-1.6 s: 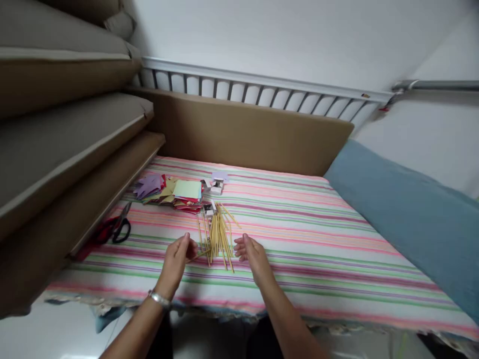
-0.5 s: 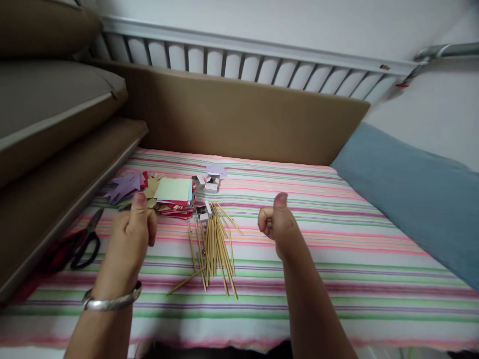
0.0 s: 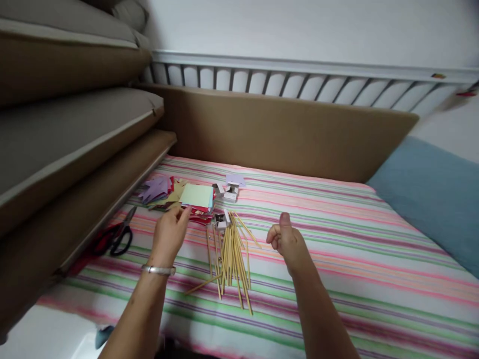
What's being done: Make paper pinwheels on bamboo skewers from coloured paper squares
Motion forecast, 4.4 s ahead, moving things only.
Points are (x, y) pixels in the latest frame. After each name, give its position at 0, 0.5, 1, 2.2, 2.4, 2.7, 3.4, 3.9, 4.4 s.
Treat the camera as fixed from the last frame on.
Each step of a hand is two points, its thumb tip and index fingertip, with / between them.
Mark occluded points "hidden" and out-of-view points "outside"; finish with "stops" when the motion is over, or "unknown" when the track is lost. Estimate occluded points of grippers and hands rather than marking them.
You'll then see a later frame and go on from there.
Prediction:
light blue paper square: hidden hidden hidden (171, 201) (175, 184) (192, 190) (188, 191) (182, 187) (195, 190)
stack of coloured paper squares: (174, 194) (174, 194) (174, 195) (163, 186) (162, 174) (199, 197) (197, 203) (198, 199) (201, 195)
left hand: (187, 208)/(187, 219) (166, 220)/(165, 204) (173, 210)/(170, 200) (154, 193)/(154, 187) (161, 191)/(157, 191) (188, 199)/(191, 197) (184, 211)/(190, 202) (185, 196)/(186, 197) (205, 210)/(203, 199)
right hand: (283, 211)/(268, 242) (227, 220)/(225, 224) (184, 211)/(191, 194) (187, 211)/(192, 198) (187, 212)/(192, 198) (191, 213)/(187, 199) (207, 206)/(214, 198) (210, 205)/(220, 191) (228, 208)/(230, 198)

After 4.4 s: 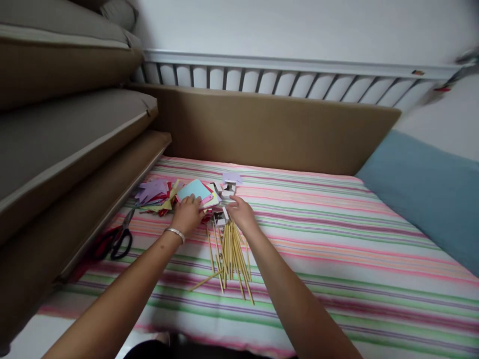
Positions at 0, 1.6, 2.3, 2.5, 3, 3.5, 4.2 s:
large bundle of bamboo skewers: (232, 252) (238, 255) (238, 250) (246, 250) (258, 251) (254, 239) (172, 218)
left hand: (205, 209)/(202, 199) (238, 234)/(235, 239) (244, 231)/(245, 235) (251, 233)/(252, 238) (262, 233)/(264, 236) (260, 220)/(260, 223) (171, 231)/(171, 229)
right hand: (227, 207)/(229, 197) (236, 241)/(231, 245) (254, 239)/(248, 237) (254, 234)/(248, 238) (260, 227)/(258, 232) (280, 220)/(273, 224) (238, 298)/(242, 301)

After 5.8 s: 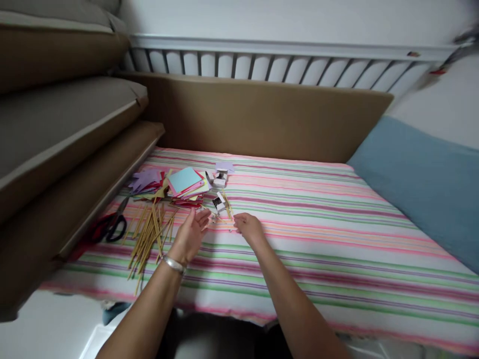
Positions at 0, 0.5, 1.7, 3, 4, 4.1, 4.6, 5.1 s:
large bundle of bamboo skewers: (150, 236) (150, 236) (150, 236) (150, 236) (165, 230) (172, 234) (157, 232) (158, 238)
small bunch of bamboo skewers: (228, 206) (225, 199) (232, 206) (226, 233) (176, 224) hidden hidden hidden
left hand: (193, 209)/(208, 211) (214, 224)/(216, 214) (216, 221)/(222, 215) (206, 211)/(202, 210) (151, 224)/(150, 224) (161, 222)/(161, 218) (186, 227)/(190, 225) (207, 227)/(222, 215)
right hand: (236, 219)/(231, 218) (224, 201)/(223, 201) (229, 213)/(231, 214) (220, 241)/(220, 244) (172, 230)/(178, 227) (191, 227)/(191, 225) (194, 231)/(194, 231) (216, 231)/(212, 231)

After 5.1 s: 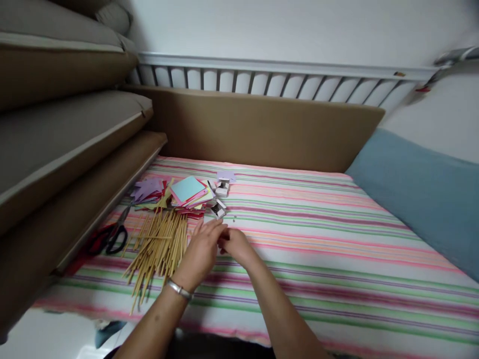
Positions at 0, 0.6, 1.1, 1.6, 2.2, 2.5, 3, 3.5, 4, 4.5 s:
light blue paper square: (188, 188) (188, 188) (188, 188) (188, 188) (188, 188) (188, 188) (188, 188) (188, 188) (187, 191) (193, 202)
single bamboo skewer: hidden (201, 228) (200, 222) (184, 214) (162, 219) (163, 217) (168, 217) (175, 223) hidden hidden
left hand: (211, 238)/(226, 226) (207, 226)/(210, 227) (203, 223)/(205, 217) (187, 214)/(189, 213) (177, 214)/(178, 217) (174, 210)/(184, 218) (181, 213)/(185, 218) (179, 225)/(182, 217) (182, 220)/(183, 212) (169, 205)/(185, 207)
right hand: (219, 242)/(215, 242) (228, 223)/(225, 225) (221, 219)/(219, 221) (209, 199)/(205, 198) (192, 197)/(187, 197) (189, 201)/(187, 196) (186, 203)/(184, 199) (188, 202)/(186, 200) (192, 199)/(188, 200) (197, 196)/(192, 195)

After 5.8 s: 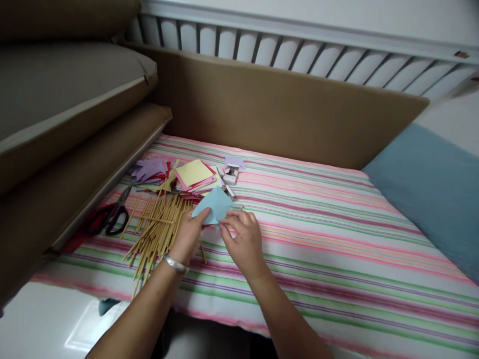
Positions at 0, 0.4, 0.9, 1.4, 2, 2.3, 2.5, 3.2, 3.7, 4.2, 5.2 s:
light blue paper square: (214, 206) (222, 216) (224, 215) (209, 208) (222, 206) (213, 210) (212, 210) (214, 213) (224, 218) (223, 222) (210, 215)
left hand: (212, 208)/(212, 207) (223, 215)/(222, 214) (229, 221)/(225, 210) (204, 204)/(202, 199) (208, 205)/(219, 207) (210, 213)/(209, 209) (208, 210)/(206, 207) (211, 212)/(208, 209) (224, 219)/(220, 216) (225, 224)/(218, 214) unknown
right hand: (223, 225)/(219, 223) (225, 221)/(227, 223) (228, 219)/(229, 222) (233, 222)/(233, 212) (232, 221)/(228, 220) (222, 227)/(214, 225) (220, 228)/(216, 229) (221, 234)/(214, 231) (225, 223)/(228, 226) (228, 223)/(233, 210) (233, 226)/(227, 209)

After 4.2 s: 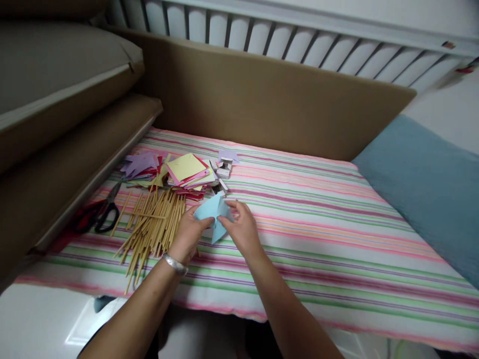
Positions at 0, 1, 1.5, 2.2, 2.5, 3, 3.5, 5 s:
light blue paper square: (216, 215) (202, 209) (199, 209) (211, 215) (214, 216) (222, 225) (229, 226) (218, 219)
right hand: (221, 216)/(226, 203) (225, 219)/(220, 202) (216, 229)/(210, 224) (218, 222)/(217, 222) (220, 222)/(220, 222) (225, 226)/(225, 203) (228, 225)/(227, 203) (221, 221)/(220, 222)

